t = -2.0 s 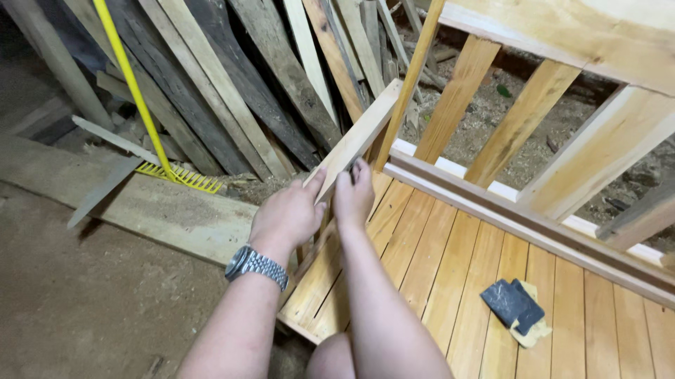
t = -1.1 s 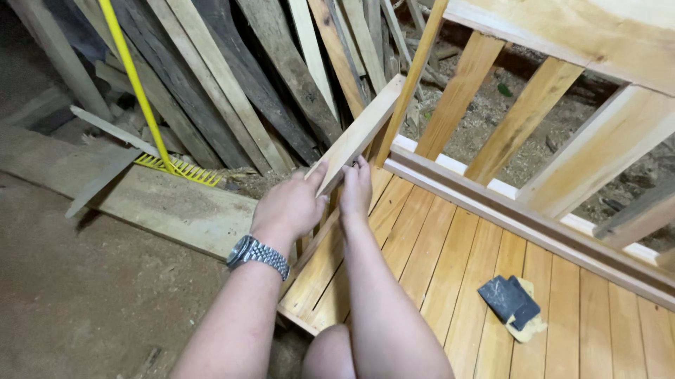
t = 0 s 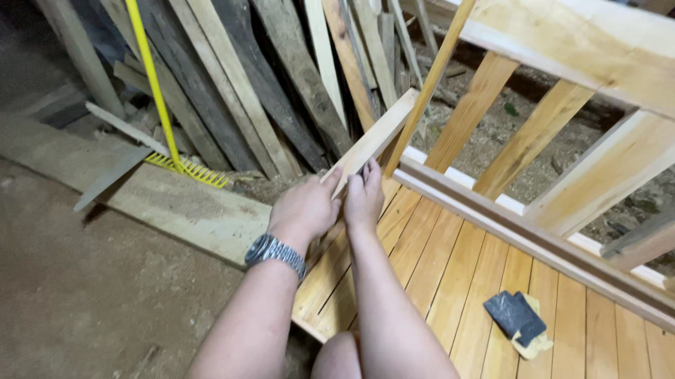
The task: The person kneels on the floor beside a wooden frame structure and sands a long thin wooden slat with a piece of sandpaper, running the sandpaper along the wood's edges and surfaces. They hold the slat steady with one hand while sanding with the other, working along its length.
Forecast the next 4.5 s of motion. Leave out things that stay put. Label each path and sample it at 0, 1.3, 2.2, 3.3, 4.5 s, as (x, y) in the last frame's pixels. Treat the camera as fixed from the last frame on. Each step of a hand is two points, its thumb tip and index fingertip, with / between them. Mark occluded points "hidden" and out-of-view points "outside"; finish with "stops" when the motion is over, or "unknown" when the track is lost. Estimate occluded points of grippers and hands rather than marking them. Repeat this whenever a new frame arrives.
folded dark sandpaper with yellow backing: (364, 169) (352, 189) (352, 191) (359, 185) (362, 176)
right hand: (356, 175)/(370, 156) (343, 196)/(357, 171) (347, 199)/(355, 174) (352, 194)/(363, 168) (351, 191)/(367, 166)

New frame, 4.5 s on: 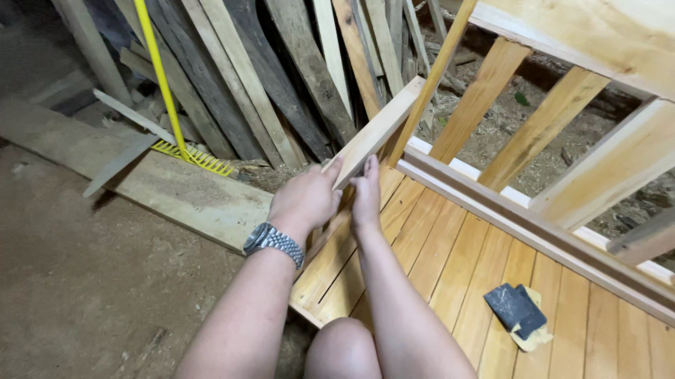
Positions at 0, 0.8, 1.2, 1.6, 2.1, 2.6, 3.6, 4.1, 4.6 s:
folded dark sandpaper with yellow backing: (366, 166) (365, 169) (362, 177) (390, 161) (362, 170) (355, 181) (346, 194) (354, 174) (359, 173)
left hand: (338, 196)/(338, 158) (350, 194)/(341, 159) (353, 192)/(343, 161) (359, 189)/(348, 143) (337, 177)/(349, 127) (337, 166)/(336, 154) (341, 191)/(340, 164) (341, 185)/(341, 159) (322, 215)/(330, 163)
right hand: (355, 181)/(372, 155) (386, 174)/(379, 167) (368, 168)/(370, 160) (420, 165)/(419, 148) (385, 186)/(379, 185) (380, 174)/(381, 170) (351, 192)/(355, 182) (349, 181)/(351, 169) (365, 162)/(364, 154)

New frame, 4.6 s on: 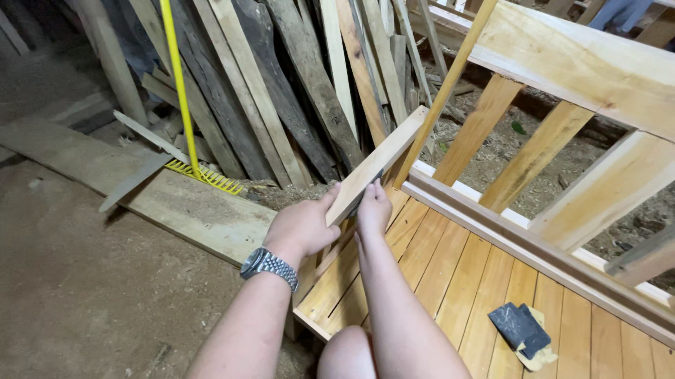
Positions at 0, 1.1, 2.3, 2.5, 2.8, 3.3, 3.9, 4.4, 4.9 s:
folded dark sandpaper with yellow backing: (364, 195) (364, 207) (363, 206) (383, 212) (366, 207) (352, 197) (367, 192) (376, 198) (371, 195)
left hand: (330, 233)/(338, 183) (340, 232)/(342, 182) (339, 226)/(343, 180) (351, 215)/(347, 182) (352, 204)/(344, 203) (339, 186)/(336, 191) (351, 201)/(344, 184) (357, 206)/(344, 196) (343, 221)/(347, 176)
right hand: (370, 184)/(368, 176) (369, 195)/(370, 195) (371, 201)/(369, 191) (393, 208)/(387, 201) (379, 202)/(381, 192) (341, 201)/(348, 187) (374, 185)/(363, 193) (380, 188)/(370, 190) (385, 171)/(368, 186)

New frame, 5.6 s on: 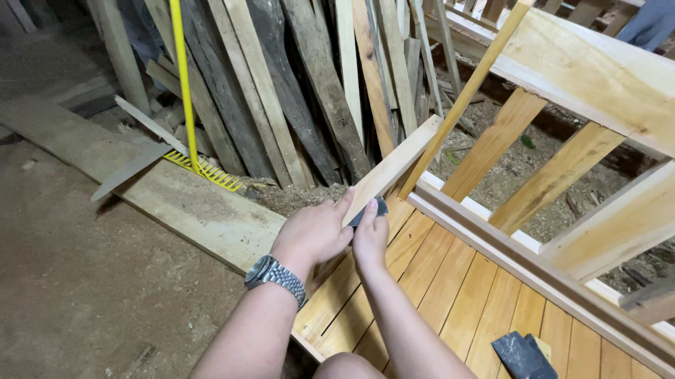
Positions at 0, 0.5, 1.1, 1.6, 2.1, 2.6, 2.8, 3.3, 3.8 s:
folded dark sandpaper with yellow backing: (369, 212) (349, 220) (344, 217) (349, 211) (348, 208) (349, 202) (340, 217) (353, 212) (362, 206)
left hand: (348, 229)/(350, 184) (338, 201)/(345, 193) (319, 217)/(318, 204) (322, 207)/(317, 209) (319, 210)/(313, 211) (322, 207)/(314, 210) (322, 207)/(314, 209) (324, 203)/(323, 209) (323, 207)/(325, 201)
right hand: (376, 200)/(362, 199) (345, 223)/(332, 225) (338, 215)/(343, 204) (348, 209)/(350, 210) (339, 211)/(350, 199) (339, 210)/(350, 195) (324, 212)/(347, 198) (357, 210)/(358, 199) (362, 207)/(361, 195)

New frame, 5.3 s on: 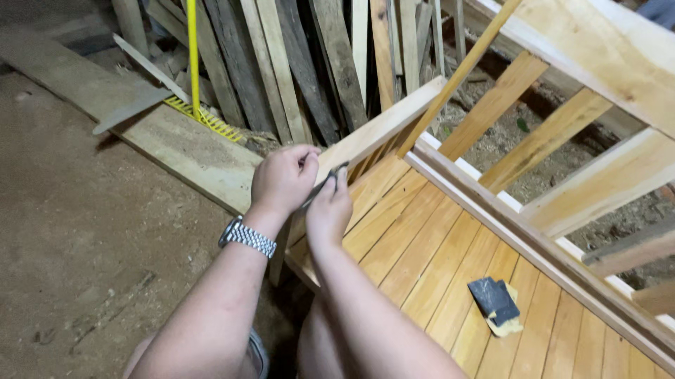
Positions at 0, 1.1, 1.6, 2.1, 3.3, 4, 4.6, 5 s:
folded dark sandpaper with yellow backing: (330, 178) (323, 180) (331, 175) (327, 175) (350, 163) (328, 172) (323, 178) (307, 192)
left hand: (314, 153)/(317, 150) (317, 158)/(314, 159) (313, 156)/(310, 159) (312, 155)/(308, 159) (314, 161)/(311, 164) (312, 161)/(309, 163) (314, 157)/(311, 159) (310, 153)/(306, 156)
right hand: (333, 178)/(342, 167) (323, 178)/(333, 168) (327, 179)/(334, 170) (322, 179)/(330, 169) (346, 166)/(352, 156) (328, 181)/(336, 168) (314, 185)/(325, 171) (311, 189)/(309, 182)

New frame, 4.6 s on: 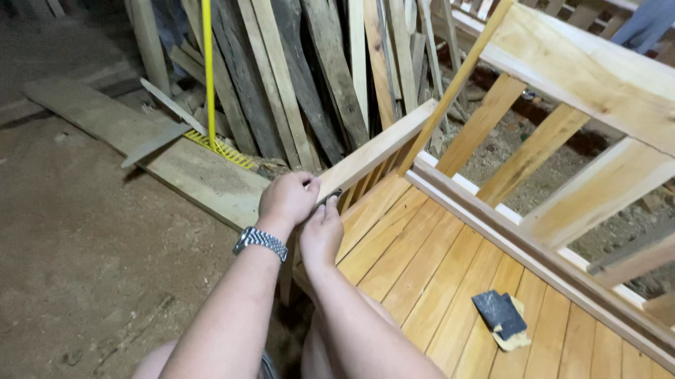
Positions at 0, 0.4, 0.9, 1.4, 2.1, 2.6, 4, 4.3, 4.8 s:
folded dark sandpaper with yellow backing: (329, 199) (314, 213) (317, 220) (327, 208) (329, 213) (328, 217) (325, 214) (344, 200) (326, 221)
left hand: (319, 179)/(316, 181) (315, 176)/(312, 179) (317, 178)/(315, 180) (316, 186)/(317, 174) (322, 192)/(326, 183) (316, 200)/(322, 190) (311, 202)/(313, 191) stops
right hand: (321, 206)/(331, 192) (318, 210)/(316, 203) (341, 202)/(328, 198) (340, 190)/(341, 188) (325, 216)/(334, 201) (333, 210)/(338, 196) (333, 211)/(340, 195) (350, 197)/(348, 186) (338, 208)/(336, 195)

